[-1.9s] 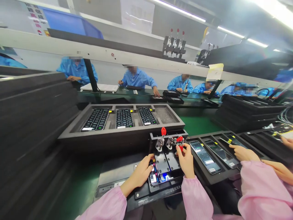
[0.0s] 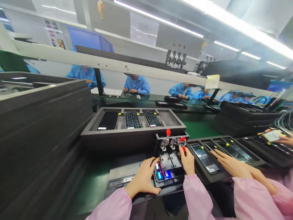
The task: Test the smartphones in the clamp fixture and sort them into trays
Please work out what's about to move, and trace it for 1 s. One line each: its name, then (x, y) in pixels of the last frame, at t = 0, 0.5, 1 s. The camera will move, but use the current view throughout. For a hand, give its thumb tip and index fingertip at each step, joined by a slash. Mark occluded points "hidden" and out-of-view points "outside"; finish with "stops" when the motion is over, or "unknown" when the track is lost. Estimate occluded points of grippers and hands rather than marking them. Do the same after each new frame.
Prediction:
smartphone with yellow sticker: (167, 172) (142, 177) (122, 181)
black sliding phone holder: (168, 177) (141, 180) (121, 184)
red-handled toggle clamp: (184, 149) (191, 139) (191, 139)
left hand: (158, 193)/(160, 159) (125, 200)/(130, 162) (83, 178)/(90, 168)
right hand: (182, 149)/(181, 155) (161, 184)/(161, 187) (143, 169)/(140, 165)

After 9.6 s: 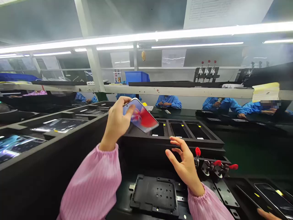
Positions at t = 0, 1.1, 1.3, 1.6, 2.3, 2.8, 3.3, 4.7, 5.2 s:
smartphone with yellow sticker: (141, 116) (154, 192) (153, 192) (155, 192) (178, 196) stops
black sliding phone holder: (155, 194) (155, 194) (155, 194) (155, 194) (179, 201) stops
red-handled toggle clamp: (198, 152) (198, 152) (198, 152) (198, 152) (199, 150) (197, 177) (196, 175) stops
left hand: (134, 107)/(135, 104) (144, 174)/(146, 174) (147, 173)/(149, 178) (147, 177)/(148, 183) (166, 180)/(166, 188) (166, 185)/(170, 176) (161, 181)/(166, 171) (161, 128)/(161, 125) (166, 128)/(160, 122)
right hand: (168, 153)/(171, 140) (166, 170)/(163, 174) (163, 192)/(161, 189) (176, 193)/(172, 183) (197, 152)/(199, 141) (196, 196)/(197, 178) (170, 216)/(170, 198) (265, 218)/(247, 212) (266, 209)/(257, 204)

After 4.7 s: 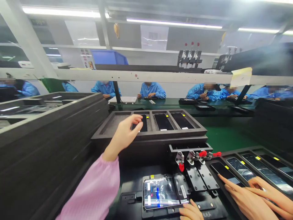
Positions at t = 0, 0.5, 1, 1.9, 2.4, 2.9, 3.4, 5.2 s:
smartphone with yellow sticker: (165, 192) (165, 192) (165, 192) (165, 192) (165, 192) (165, 192) (175, 192) (179, 192)
black sliding phone holder: (165, 196) (165, 196) (165, 196) (165, 196) (165, 196) (165, 196) (176, 197) (179, 197)
red-handled toggle clamp: (181, 167) (181, 167) (181, 167) (181, 167) (182, 167) (182, 168) (185, 145) (185, 145)
red-handled toggle clamp: (203, 154) (203, 154) (203, 154) (203, 154) (203, 154) (203, 154) (204, 154) (194, 166)
left hand: (141, 124)/(142, 120) (149, 121)/(143, 115) (138, 125)/(141, 110) (138, 197)/(142, 163) outside/(148, 177) outside/(148, 179) outside/(160, 181) (168, 118)/(165, 115)
right hand: (239, 194)/(225, 190) (239, 183)/(232, 182) (240, 182)/(241, 189) (198, 170)/(197, 163) (188, 171)/(188, 166) (210, 179)/(206, 167) (198, 152)/(203, 143) (228, 208)/(226, 205)

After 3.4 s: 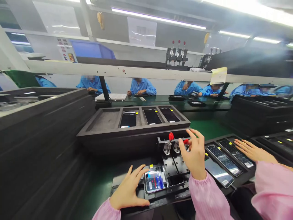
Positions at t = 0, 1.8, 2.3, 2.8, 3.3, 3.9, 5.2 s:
smartphone with yellow sticker: (163, 178) (165, 177) (165, 177) (165, 177) (165, 177) (175, 176) (174, 176)
black sliding phone holder: (163, 183) (166, 181) (166, 181) (166, 181) (166, 181) (176, 181) (175, 180)
red-handled toggle clamp: (186, 142) (179, 154) (179, 154) (179, 154) (179, 153) (186, 143) (186, 143)
red-handled toggle clamp: (196, 141) (196, 141) (196, 141) (196, 141) (196, 141) (196, 140) (191, 150)
left hand: (147, 205)/(149, 170) (157, 113)/(154, 110) (133, 105)/(136, 106) (125, 109)/(130, 108) (145, 192)/(144, 161) (160, 198)/(160, 168) (148, 122)/(149, 113)
right hand: (181, 141)/(185, 133) (204, 183)/(202, 181) unknown

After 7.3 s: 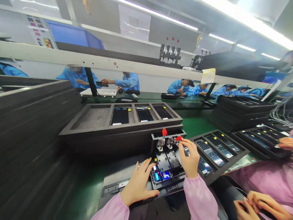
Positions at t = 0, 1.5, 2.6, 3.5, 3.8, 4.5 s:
smartphone with yellow sticker: (167, 172) (141, 179) (117, 188) (93, 116) (90, 117) (95, 118)
black sliding phone holder: (168, 176) (139, 184) (96, 199) stops
red-handled toggle clamp: (182, 142) (189, 138) stops
right hand: (181, 146)/(180, 143) (155, 183)/(153, 173) (131, 178)/(130, 158) (78, 100)/(101, 103) (77, 108)/(96, 99) (119, 109)/(124, 107)

